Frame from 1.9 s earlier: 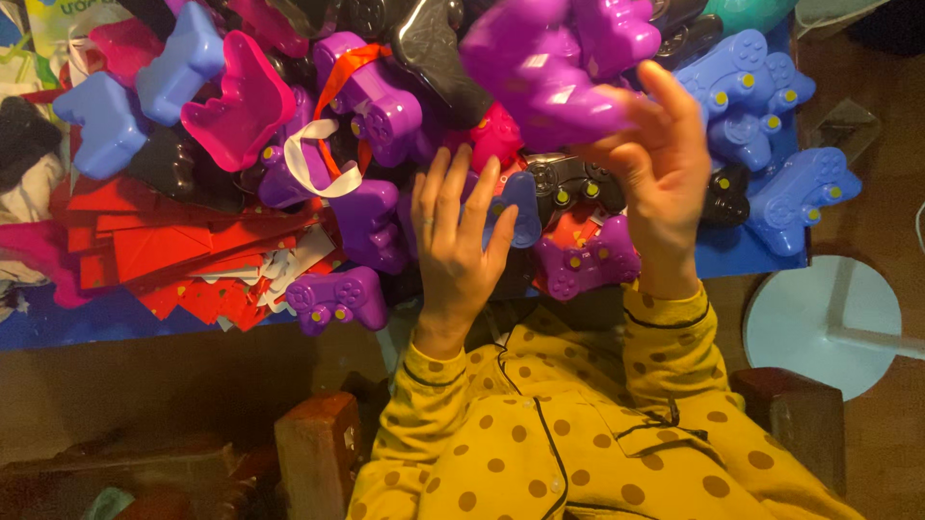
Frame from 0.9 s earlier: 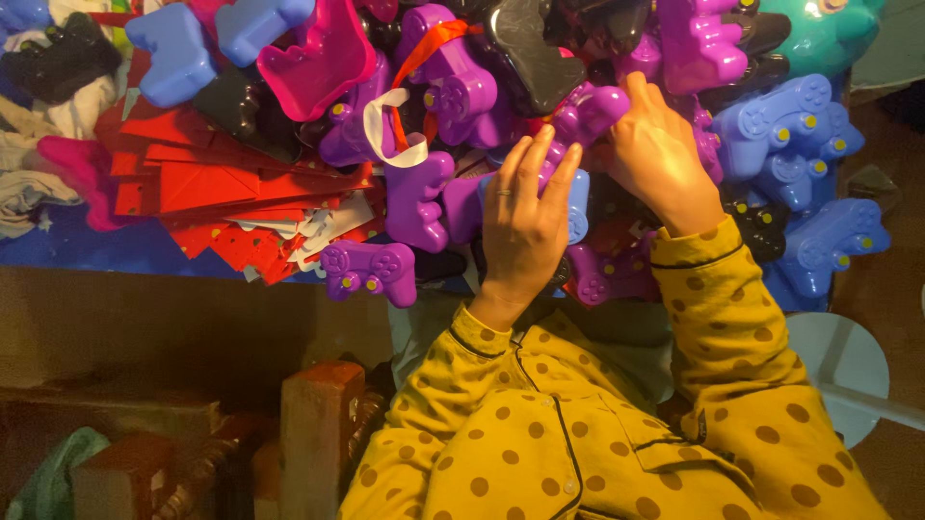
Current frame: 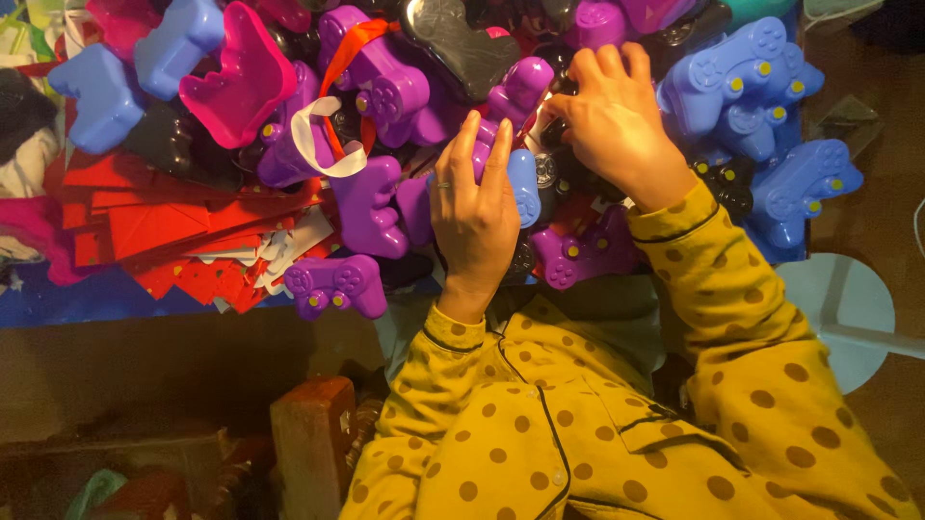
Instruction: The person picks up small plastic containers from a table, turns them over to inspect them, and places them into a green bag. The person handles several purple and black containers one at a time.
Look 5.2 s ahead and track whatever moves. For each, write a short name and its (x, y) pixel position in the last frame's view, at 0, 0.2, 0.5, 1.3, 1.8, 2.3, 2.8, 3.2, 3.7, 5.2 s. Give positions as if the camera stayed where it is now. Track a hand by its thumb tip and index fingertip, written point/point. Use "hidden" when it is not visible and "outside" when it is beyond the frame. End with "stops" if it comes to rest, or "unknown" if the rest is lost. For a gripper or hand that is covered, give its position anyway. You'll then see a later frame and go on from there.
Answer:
purple controller-shaped container: (509, 108) (516, 107) (515, 102) (549, 80) stops
black controller-shaped front shell: hidden hidden hidden (574, 146) (457, 190) (427, 189) (460, 190) (536, 194) (525, 187) (532, 194)
black controller-shaped back shell: (181, 144) (181, 144) (181, 144) (181, 144) (181, 144) (181, 144) (196, 159) (481, 156) (491, 170) (500, 194)
left hand: (495, 163)/(502, 121) (503, 164)/(510, 120) (533, 164)/(512, 117) (546, 198)/(502, 134) (404, 194)/(403, 159) (231, 168)/(210, 167) (199, 245)/(191, 247) (399, 206)/(419, 198) (459, 203)/(457, 156) (492, 256)/(475, 185)
right hand: (565, 133)/(553, 108) (561, 123)/(553, 110) (562, 124)/(554, 86) (660, 166)/(620, 94) (426, 240)/(426, 148) (409, 239)/(404, 150) (459, 220)/(431, 150) (502, 209)/(511, 155) (508, 237)/(489, 188) (495, 253)/(511, 175)

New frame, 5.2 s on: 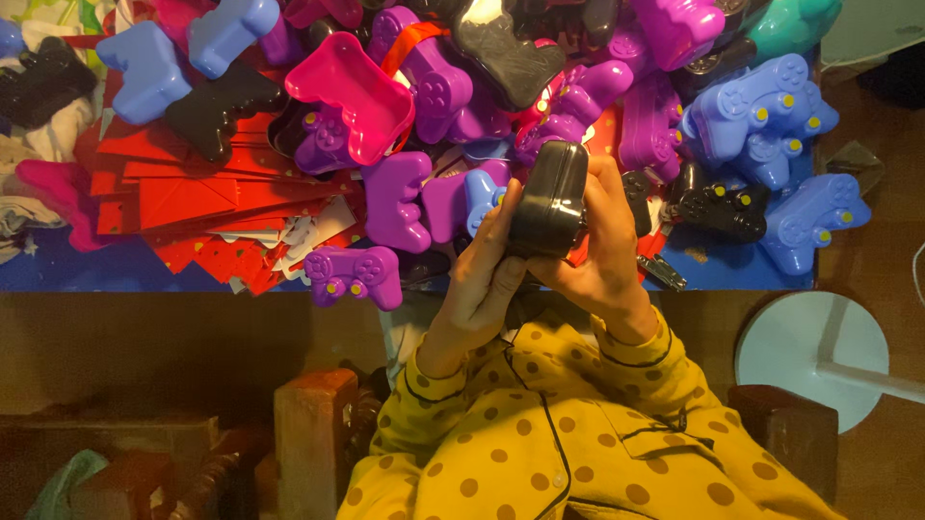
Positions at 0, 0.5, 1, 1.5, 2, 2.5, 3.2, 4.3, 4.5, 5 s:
black controller-shaped front shell: (564, 202) (581, 212) (571, 218) (570, 215) (558, 211) (550, 181) (567, 193) (599, 187) (584, 172) (578, 75)
black controller-shaped back shell: (535, 199) (549, 211) (540, 218) (543, 215) (536, 210) (555, 196) (571, 208) (603, 205) (580, 157) (567, 80)
left hand: (520, 258)/(510, 189) (558, 285)/(526, 196) (536, 283)/(515, 200) (545, 285)/(522, 205) (557, 278)/(517, 180) (554, 225)/(506, 156) (577, 239)/(535, 177) (572, 246)/(532, 168) (549, 221)/(500, 146) (521, 205)/(510, 167)
right hand: (523, 256)/(545, 183) (584, 262)/(602, 131) (566, 277)/(572, 144) (569, 270)/(576, 140) (574, 211)/(574, 137) (630, 125)/(595, 137) (670, 134)/(636, 150) (727, 151)/(634, 133) (618, 168)/(635, 105) (616, 112)/(671, 67)

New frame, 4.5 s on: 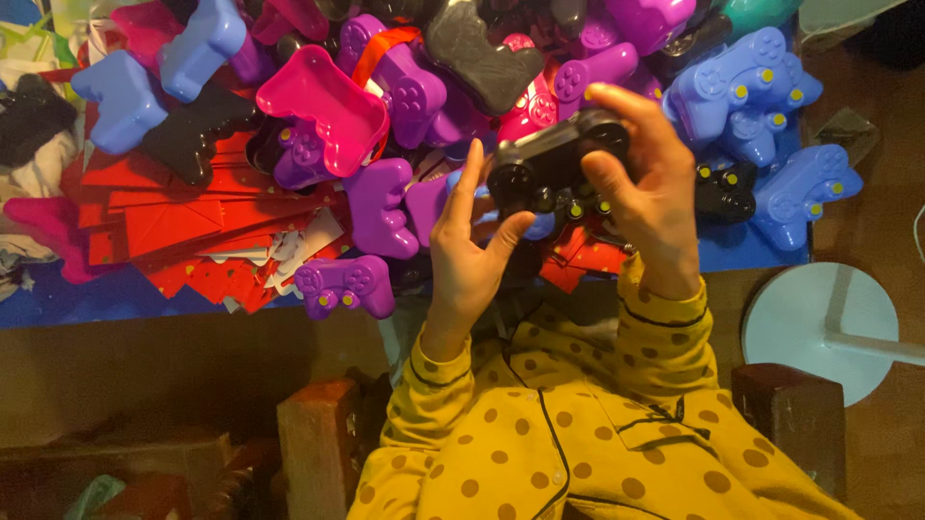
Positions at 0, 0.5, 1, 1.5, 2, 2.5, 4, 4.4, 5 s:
black controller-shaped front shell: (561, 162) (549, 64) (526, 125) stops
black controller-shaped back shell: (555, 147) (538, 70) (527, 138) stops
left hand: (533, 214)/(477, 142) (505, 200)/(490, 162) (457, 190)/(458, 158) (490, 203)/(481, 173) (528, 205)/(518, 174) (501, 209)/(494, 180) (493, 211)/(492, 184) (493, 212)/(492, 182) (495, 223)/(493, 194)
right hand: (595, 155)/(608, 89) (592, 98)/(643, 47) (539, 204)/(545, 163) (502, 248)/(495, 198) (526, 227)/(530, 177) (504, 224)/(505, 176) (504, 221)/(499, 183) (506, 220)/(498, 180) (507, 231)/(499, 192)

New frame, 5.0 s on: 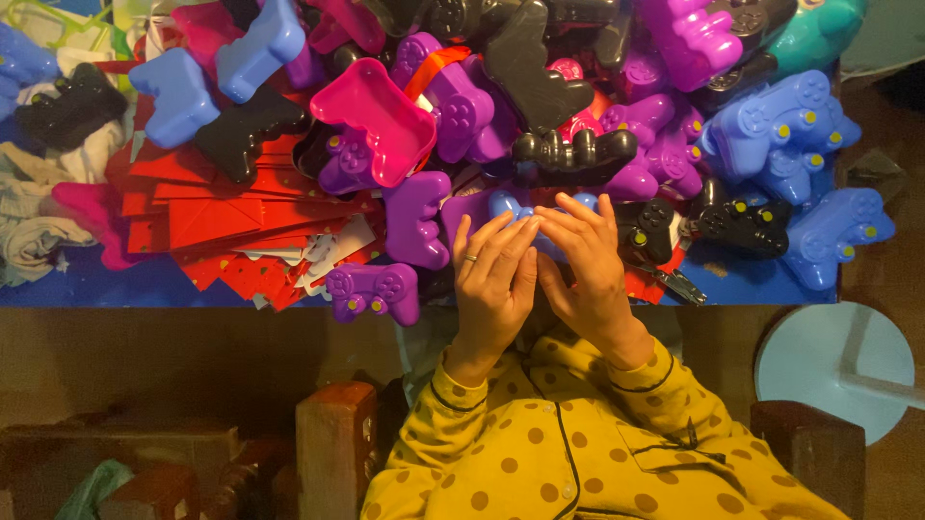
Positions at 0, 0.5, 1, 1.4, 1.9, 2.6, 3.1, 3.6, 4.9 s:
purple controller-shaped container: (371, 289) (371, 289) (354, 289) (401, 258) (561, 259) (615, 260) (610, 258) (594, 250) (635, 272)
left hand: (531, 249)/(533, 221) (489, 273)/(485, 245) (417, 275)/(415, 248) (442, 292)/(422, 278) (535, 275)/(495, 238) (613, 329)/(560, 242) (587, 308)/(542, 236) (563, 299)/(511, 233) (594, 308)/(588, 282)
right hand: (541, 257)/(539, 219) (539, 264)/(536, 229) (529, 268)/(521, 239) (535, 274)/(530, 245) (559, 274)/(588, 204) (668, 235)/(675, 194) (679, 259)/(680, 213) (627, 267)/(654, 214) (729, 228)/(647, 245)

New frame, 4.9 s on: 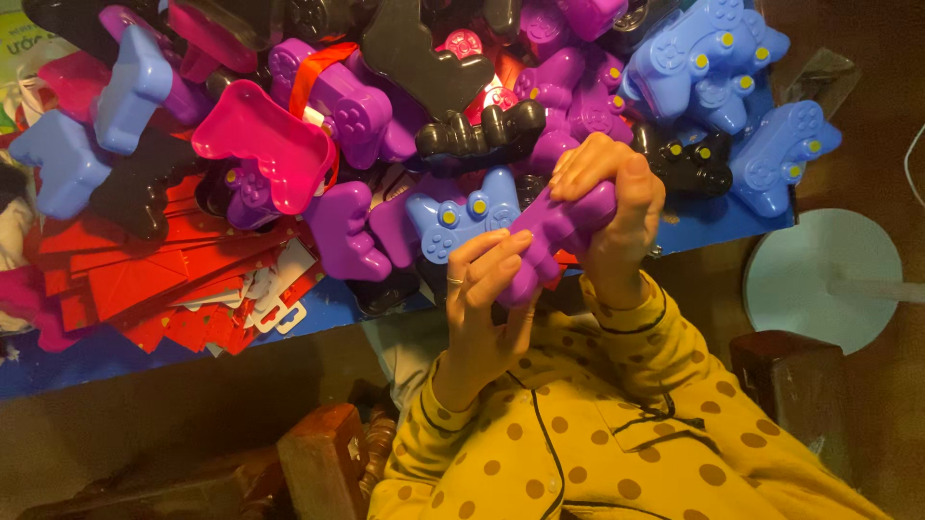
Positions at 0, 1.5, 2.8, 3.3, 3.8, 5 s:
purple controller-shaped container: (556, 234) (530, 42) (514, 31) stops
left hand: (534, 276)/(509, 255) (492, 254)/(451, 214) (460, 251)/(438, 224) (469, 243)/(466, 225) (458, 235)/(450, 215) (384, 263)/(370, 244)
right hand: (645, 165)/(574, 200) (589, 92)/(628, 11) (526, 225)/(514, 214) (510, 221)/(497, 209) (503, 220)/(487, 212) (389, 267)/(350, 244)

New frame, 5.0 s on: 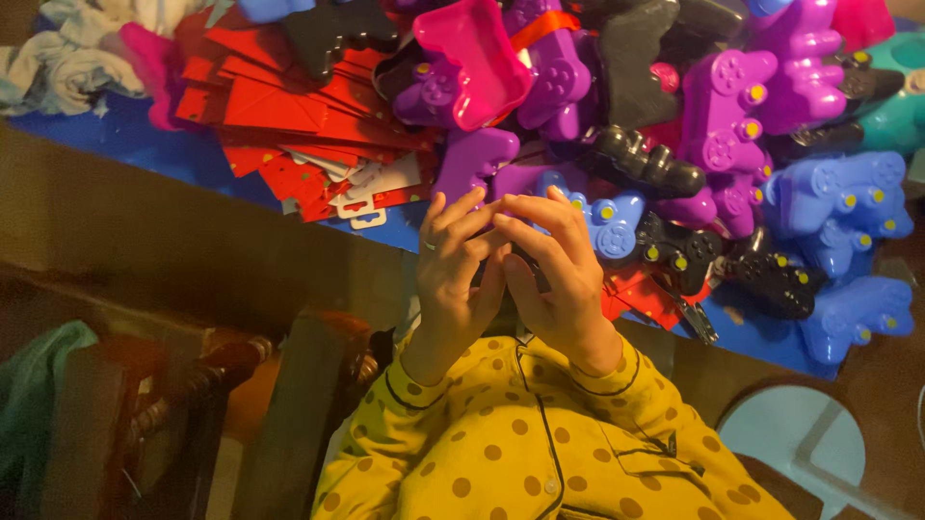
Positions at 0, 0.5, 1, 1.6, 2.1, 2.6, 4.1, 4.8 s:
black controller-shaped front shell: (645, 160) (645, 160) (645, 160) (645, 160) (645, 160) (645, 160) (603, 192) (766, 165)
black controller-shaped back shell: (639, 173) (639, 173) (639, 173) (639, 173) (639, 173) (639, 173) (593, 196) (752, 166)
blue controller-shaped container: (593, 220) (593, 220) (593, 220) (593, 220) (593, 220) (618, 243) (741, 62) (741, 62)
left hand: (502, 247)/(507, 226) (562, 264)/(567, 223) (568, 239)/(577, 208) (565, 243)/(565, 210) (540, 239)/(541, 217) (512, 259)/(495, 231) (538, 260)/(532, 243) (476, 231)/(458, 201)
right hand: (511, 253)/(504, 217) (598, 251)/(609, 216) (651, 200)/(739, 135) (603, 259)/(625, 219) (573, 268)/(587, 217) (608, 281)/(651, 227) (600, 230)/(629, 179) (687, 200)/(775, 163)

